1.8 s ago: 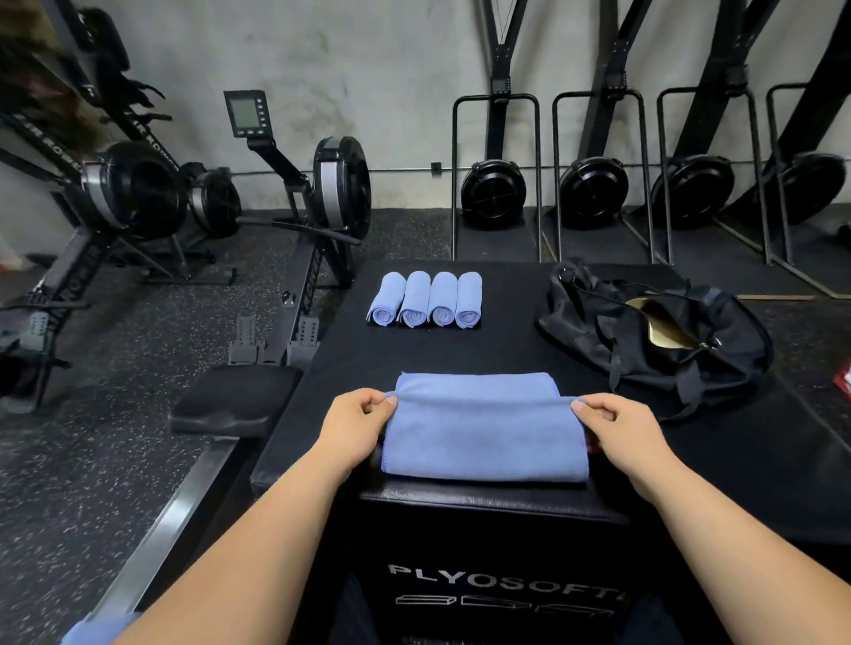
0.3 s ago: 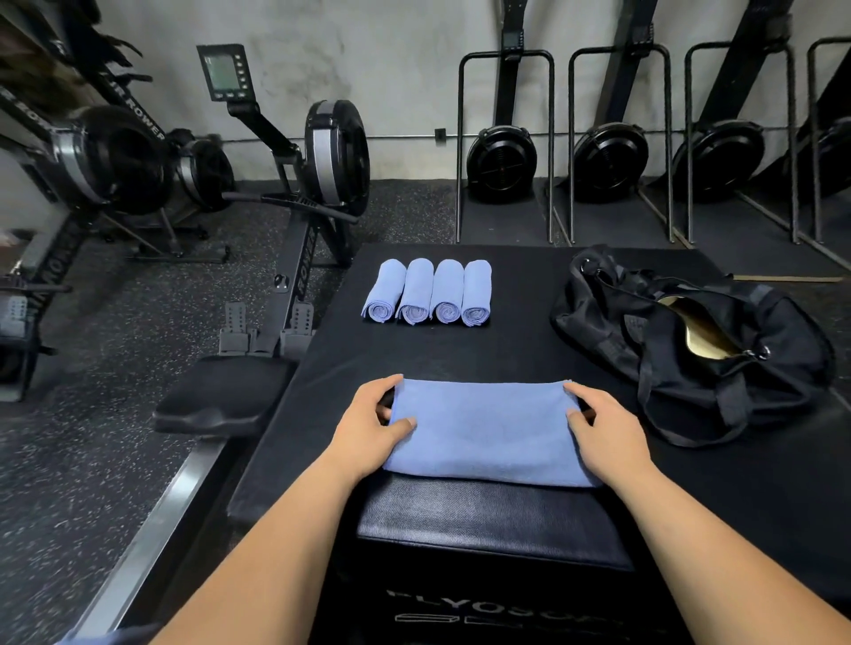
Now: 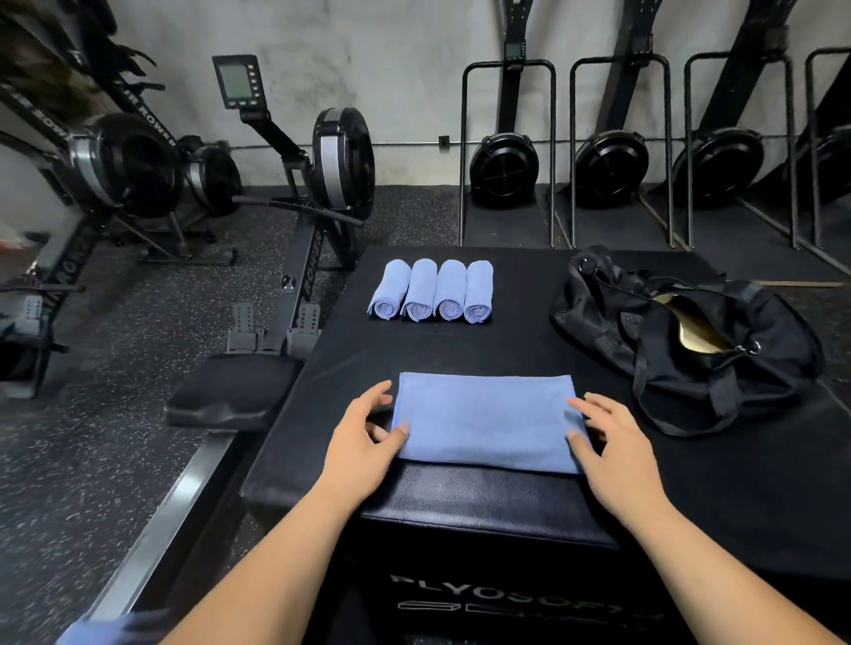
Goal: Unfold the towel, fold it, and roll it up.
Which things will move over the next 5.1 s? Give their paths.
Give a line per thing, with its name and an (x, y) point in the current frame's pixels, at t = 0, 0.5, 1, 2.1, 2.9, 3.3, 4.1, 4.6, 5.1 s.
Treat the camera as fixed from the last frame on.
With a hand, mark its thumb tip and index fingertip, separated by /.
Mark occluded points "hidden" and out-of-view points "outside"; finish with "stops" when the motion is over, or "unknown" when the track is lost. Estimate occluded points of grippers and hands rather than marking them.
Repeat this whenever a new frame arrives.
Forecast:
light blue towel: (488, 422) (488, 425) (485, 422) (497, 414) (499, 422) (506, 420) (513, 439) (510, 453) (509, 447)
left hand: (404, 430)/(393, 384) (397, 436)/(397, 416) (446, 435)/(434, 394) (449, 418)/(440, 390) (458, 427)/(456, 391) (479, 458)/(481, 416) (471, 540)/(468, 499) (460, 520)/(459, 511) (457, 506)/(459, 500)
right hand: (573, 438)/(569, 405) (580, 447)/(577, 429) (509, 433)/(516, 397) (487, 416)/(506, 381) (482, 423)/(489, 389) (502, 437)/(502, 402) (574, 536)/(569, 504) (573, 551)/(573, 525) (572, 512)/(572, 492)

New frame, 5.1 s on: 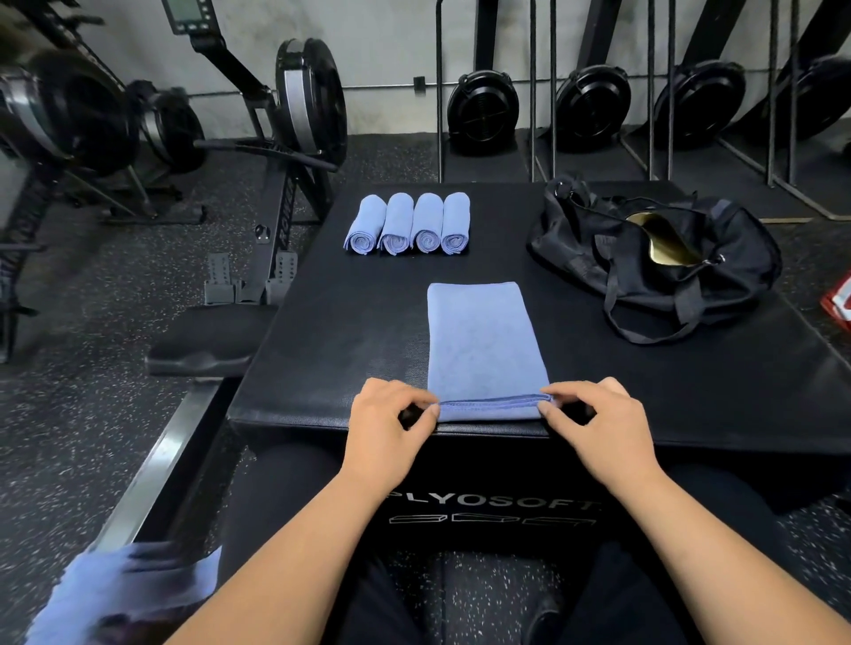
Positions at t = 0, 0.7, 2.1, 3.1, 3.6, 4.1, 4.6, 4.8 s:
light blue towel: (484, 354) (484, 351) (485, 350) (486, 357) (485, 366) (484, 363) (484, 361) (485, 376)
left hand: (437, 409)/(438, 403) (435, 420)/(442, 402) (437, 406)/(442, 383) (441, 401)/(440, 376) (432, 390)/(432, 396) (429, 381)/(435, 375) (434, 385)/(431, 370) (426, 383)/(431, 387)
right hand: (543, 408)/(544, 390) (550, 417)/(543, 397) (540, 404)/(540, 382) (551, 393)/(543, 377) (545, 388)/(543, 390) (540, 374)/(539, 370) (534, 381)/(534, 364) (540, 383)/(536, 382)

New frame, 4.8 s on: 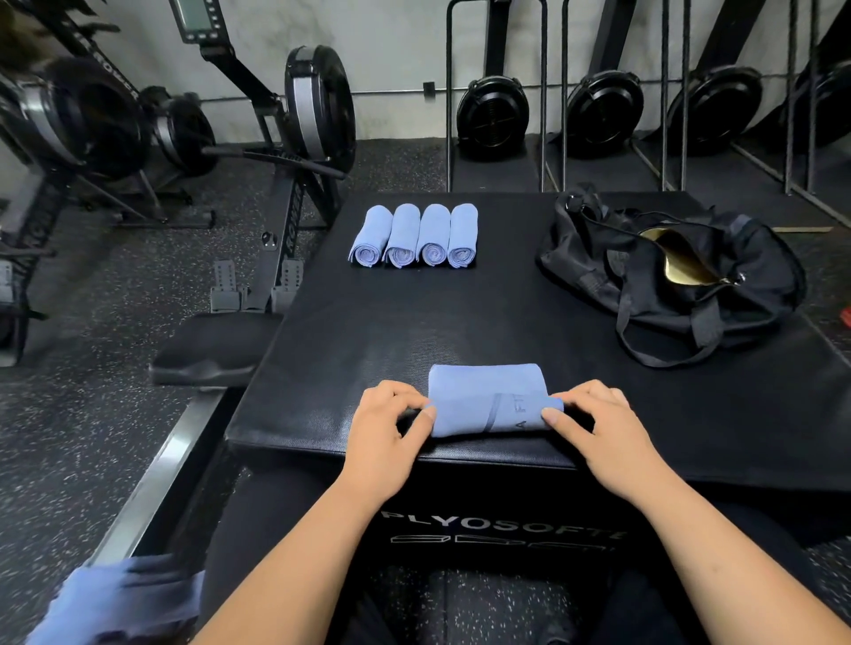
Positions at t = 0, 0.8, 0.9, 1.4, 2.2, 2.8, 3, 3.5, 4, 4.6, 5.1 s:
light blue towel: (491, 402) (488, 392) (484, 389) (484, 375) (483, 367) (499, 314) (501, 294) (497, 247) (491, 232) stops
left hand: (429, 409)/(434, 412) (437, 390)/(447, 383) (449, 399)/(445, 380) (438, 355)/(423, 340) (485, 371)/(476, 332) (479, 338)/(465, 307) (472, 325)/(460, 294) (470, 312)/(454, 285) stops
right hand: (549, 411)/(544, 408) (538, 381)/(536, 386) (535, 393)/(535, 382) (524, 369)/(521, 374) (490, 418)/(491, 364) (494, 352)/(502, 316) (496, 326)/(503, 290) (495, 272)/(505, 243) (490, 251)/(500, 230) (486, 254)/(496, 229) (485, 249)/(487, 234)

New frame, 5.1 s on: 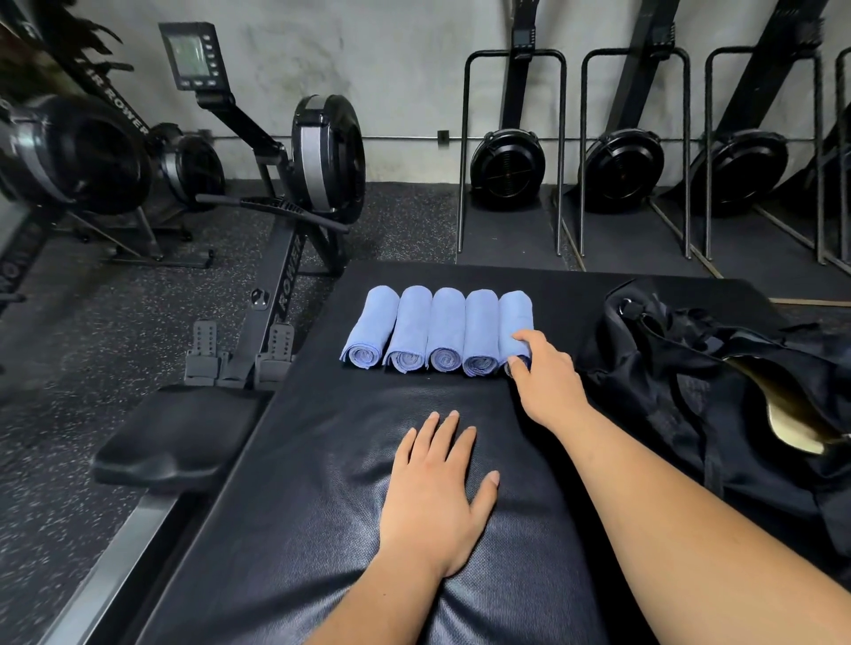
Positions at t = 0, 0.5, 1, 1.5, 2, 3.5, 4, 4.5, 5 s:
left hand: (496, 471)/(473, 422) (494, 474)/(472, 421) (481, 481)/(456, 416) (314, 566)/(280, 483) outside outside outside outside outside
right hand: (516, 360)/(518, 337) (508, 383)/(520, 342) (490, 411)/(498, 363) (333, 511)/(349, 428) outside outside outside outside outside

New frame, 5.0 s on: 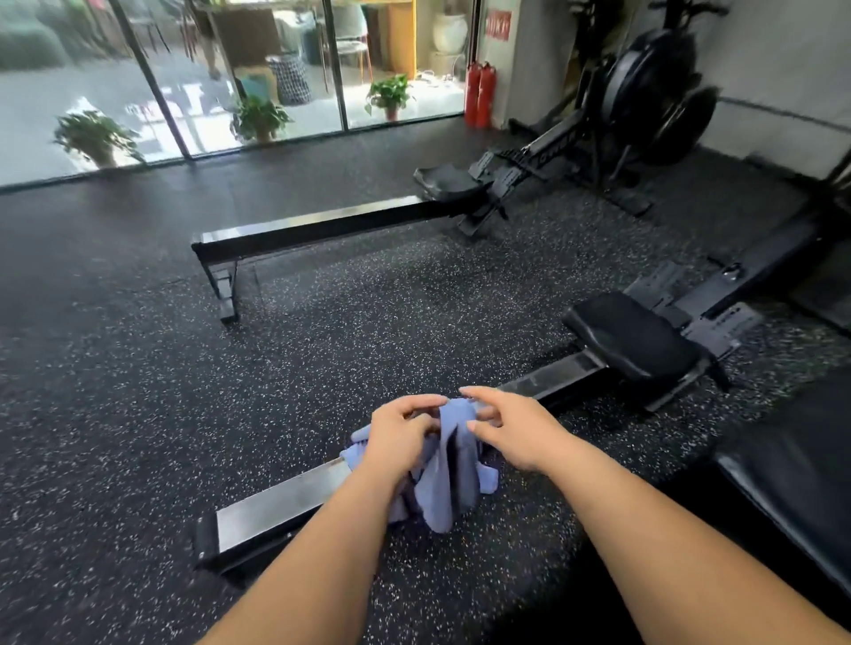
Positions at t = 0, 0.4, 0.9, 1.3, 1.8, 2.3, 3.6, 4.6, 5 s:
light blue towel: (445, 463) (535, 457) (815, 461) outside outside outside outside outside outside
left hand: (429, 432)/(445, 408) (537, 403)/(552, 369) outside outside outside outside outside outside outside
right hand: (467, 427)/(460, 391) (582, 401)/(576, 396) outside unknown

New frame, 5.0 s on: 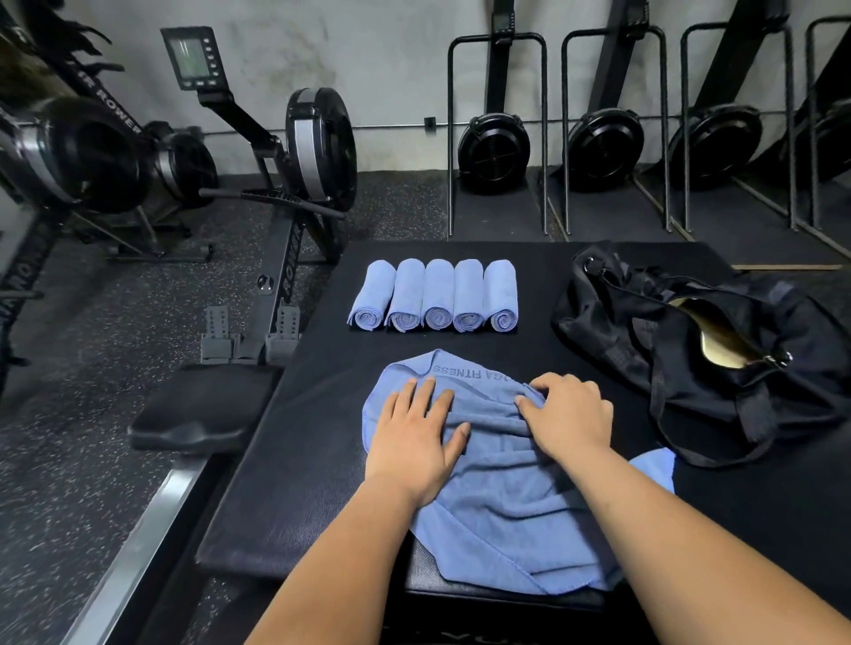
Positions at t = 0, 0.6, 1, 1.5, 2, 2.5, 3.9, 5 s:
light blue towel: (495, 475) (493, 471) (478, 464) (477, 461) (487, 462) (495, 474) (484, 436) (466, 438)
left hand: (465, 422)/(449, 387) (463, 421)/(439, 384) (420, 388)/(391, 355) (440, 426)/(429, 390) (526, 544)/(512, 495) (511, 533)/(499, 523) (429, 445)/(429, 443) (403, 463)/(395, 456)
right hand: (522, 395)/(532, 390) (512, 387)/(514, 371) (497, 404)/(508, 378) (495, 405)/(515, 383) (572, 481)/(583, 465) (600, 549)/(592, 523) (611, 457)/(606, 462) (543, 493)/(557, 490)

